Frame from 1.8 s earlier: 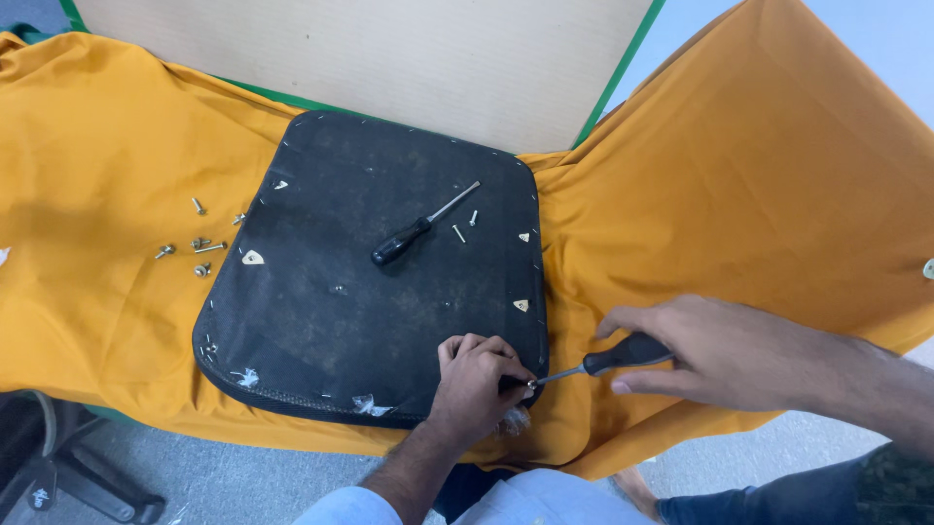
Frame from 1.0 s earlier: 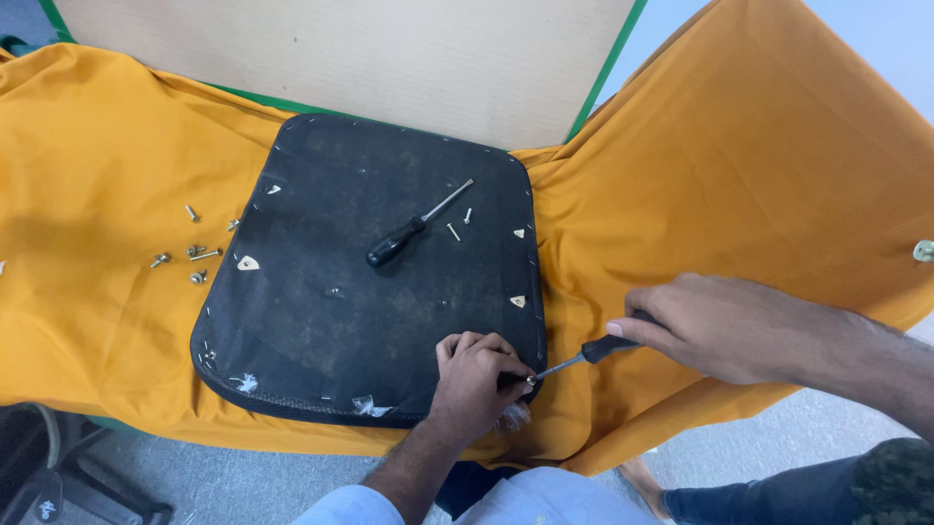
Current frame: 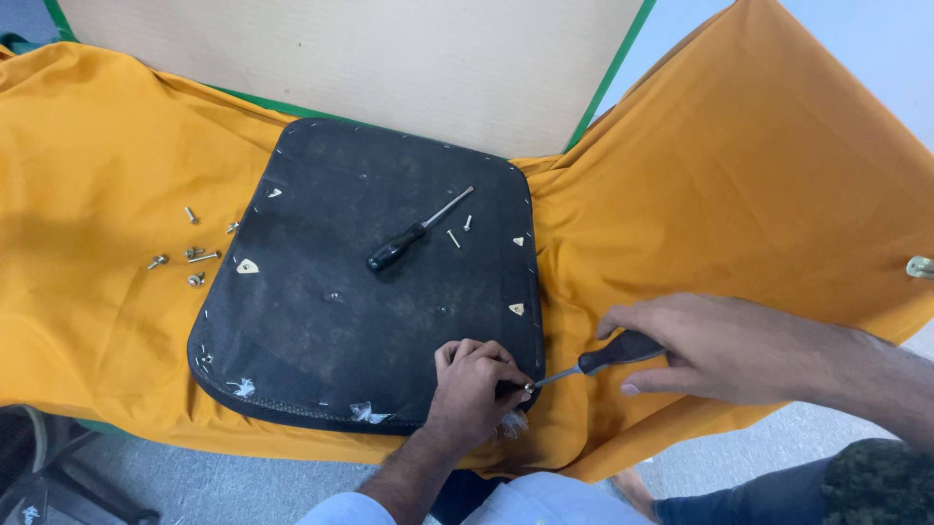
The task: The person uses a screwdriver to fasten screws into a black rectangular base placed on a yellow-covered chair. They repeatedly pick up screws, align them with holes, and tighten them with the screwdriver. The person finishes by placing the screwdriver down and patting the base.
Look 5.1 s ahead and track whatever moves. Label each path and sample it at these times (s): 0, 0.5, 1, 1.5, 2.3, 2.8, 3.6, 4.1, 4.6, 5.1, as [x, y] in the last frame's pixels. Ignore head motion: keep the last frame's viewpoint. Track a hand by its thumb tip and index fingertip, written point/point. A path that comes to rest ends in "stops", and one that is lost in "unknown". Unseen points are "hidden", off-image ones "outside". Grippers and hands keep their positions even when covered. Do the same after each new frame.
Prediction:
right hand: [622, 389]/[611, 344] [639, 374]/[643, 366] [642, 382]/[620, 359] [626, 378]/[627, 346] [625, 348]/[631, 337] [615, 360]/[624, 347] [606, 371]/[588, 345] [609, 353]/[611, 350] [609, 371]/[592, 350] [597, 368]/[591, 333]

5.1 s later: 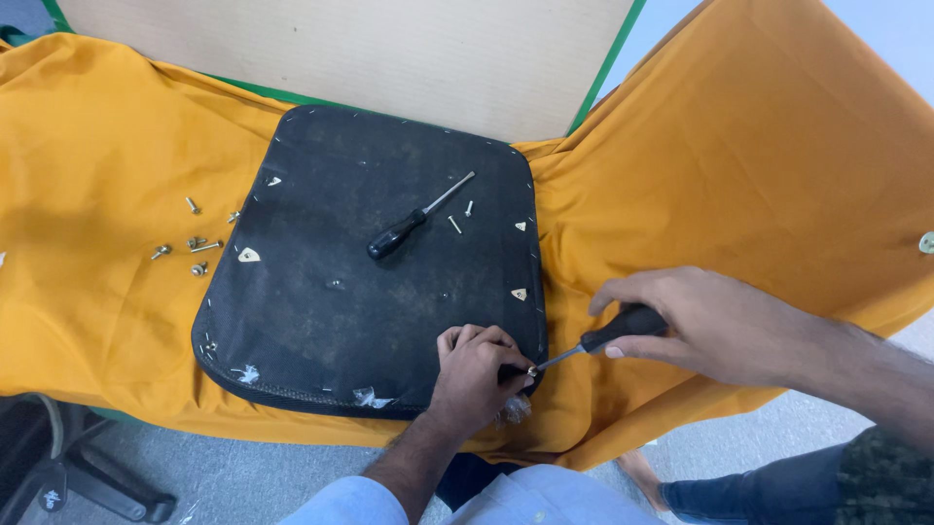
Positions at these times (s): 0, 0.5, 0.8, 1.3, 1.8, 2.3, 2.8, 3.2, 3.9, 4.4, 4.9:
black-handled screwdriver with a contoured grip: [597, 340] [601, 342] [596, 341] [600, 340] [590, 343] [591, 340] [582, 339] [566, 353] [556, 368] [491, 312] [458, 306]
silver screw: [531, 370] [530, 370] [533, 370] [533, 366] [530, 371] [529, 370] [527, 371] [525, 366] [404, 260] [422, 275] [422, 275]
left hand: [524, 383]/[528, 373] [524, 380]/[528, 373] [525, 381]/[529, 373] [525, 377]/[530, 370] [526, 382]/[528, 373] [524, 381]/[528, 374] [526, 381]/[529, 373] [531, 383]/[527, 375] [414, 262]/[402, 231] [410, 310]/[414, 301] [472, 375]/[469, 311]
right hand: [597, 351]/[591, 316] [633, 338]/[653, 331] [614, 359]/[603, 337] [635, 331]/[653, 335] [627, 362]/[611, 343] [595, 360]/[582, 330] [602, 352]/[599, 320] [591, 370]/[573, 348] [606, 373]/[580, 382] [508, 376]/[494, 316] [486, 410]/[479, 356]

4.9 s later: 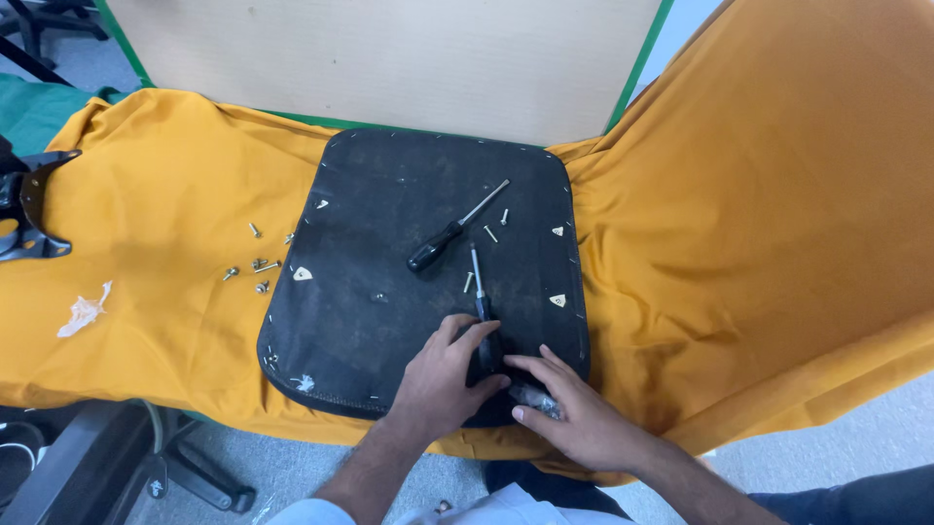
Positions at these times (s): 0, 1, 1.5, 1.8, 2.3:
black-handled screwdriver with a contoured grip: [485, 312] [435, 286] stops
left hand: [498, 380]/[492, 317] [434, 247]/[404, 198] [431, 218]/[412, 151] [429, 220]/[410, 148] [435, 229]/[428, 157]
right hand: [513, 414]/[505, 361] [494, 285]/[504, 221] [436, 237]/[460, 150] [429, 237]/[455, 154] [437, 252]/[450, 166]

